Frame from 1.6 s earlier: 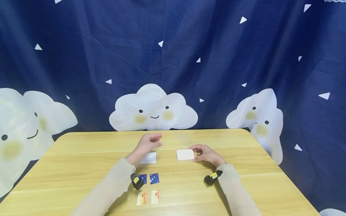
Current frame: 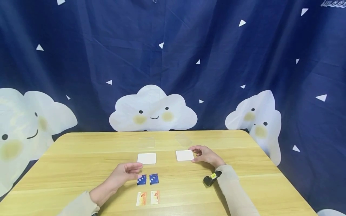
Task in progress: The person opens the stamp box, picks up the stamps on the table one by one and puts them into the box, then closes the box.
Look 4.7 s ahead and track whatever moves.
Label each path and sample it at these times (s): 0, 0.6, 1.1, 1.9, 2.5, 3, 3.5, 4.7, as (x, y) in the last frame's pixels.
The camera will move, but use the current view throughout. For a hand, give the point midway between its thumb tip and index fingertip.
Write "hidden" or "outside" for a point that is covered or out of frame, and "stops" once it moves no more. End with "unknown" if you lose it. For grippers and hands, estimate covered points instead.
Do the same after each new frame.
left hand: (140, 172) (138, 177) (138, 179) (138, 181) (138, 181) (138, 180) (139, 181) (139, 177)

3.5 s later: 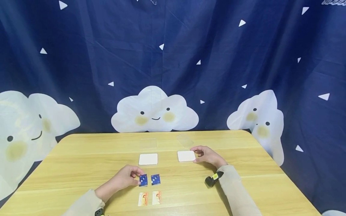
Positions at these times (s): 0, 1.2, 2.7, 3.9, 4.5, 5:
blue postage stamp: (143, 180) (144, 180) (154, 166) (184, 152) (190, 153) (189, 154)
left hand: (140, 182) (141, 177) (150, 162) (179, 149) (186, 150) (185, 151)

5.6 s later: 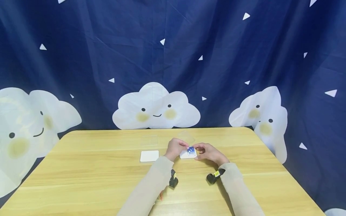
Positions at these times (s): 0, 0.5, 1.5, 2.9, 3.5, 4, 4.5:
left hand: (187, 148) (187, 149) (187, 147) (167, 146) (159, 160) (155, 168) (154, 170)

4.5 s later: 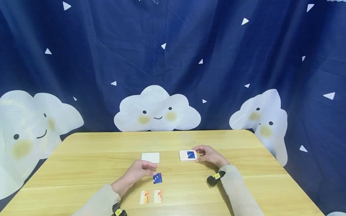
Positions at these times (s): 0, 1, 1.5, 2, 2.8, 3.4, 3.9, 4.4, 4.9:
left hand: (155, 172) (154, 178) stops

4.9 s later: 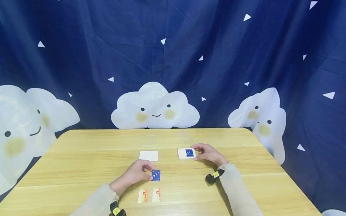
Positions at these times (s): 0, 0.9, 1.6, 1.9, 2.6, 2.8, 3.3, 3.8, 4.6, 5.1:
blue postage stamp: (156, 175) (156, 175) (157, 174) (157, 173) (165, 160) (170, 156) (178, 151) (182, 150) stops
left hand: (152, 176) (152, 173) (153, 171) (154, 170) (161, 157) (166, 153) (174, 148) (178, 148) stops

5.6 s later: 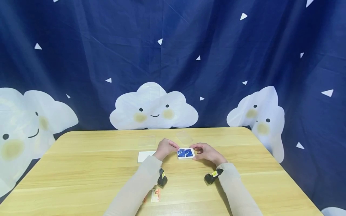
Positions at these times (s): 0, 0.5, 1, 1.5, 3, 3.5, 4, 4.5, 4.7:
left hand: (178, 150) (178, 151) (178, 150) (178, 150) (175, 145) (169, 143) (163, 143) (155, 143) (153, 144)

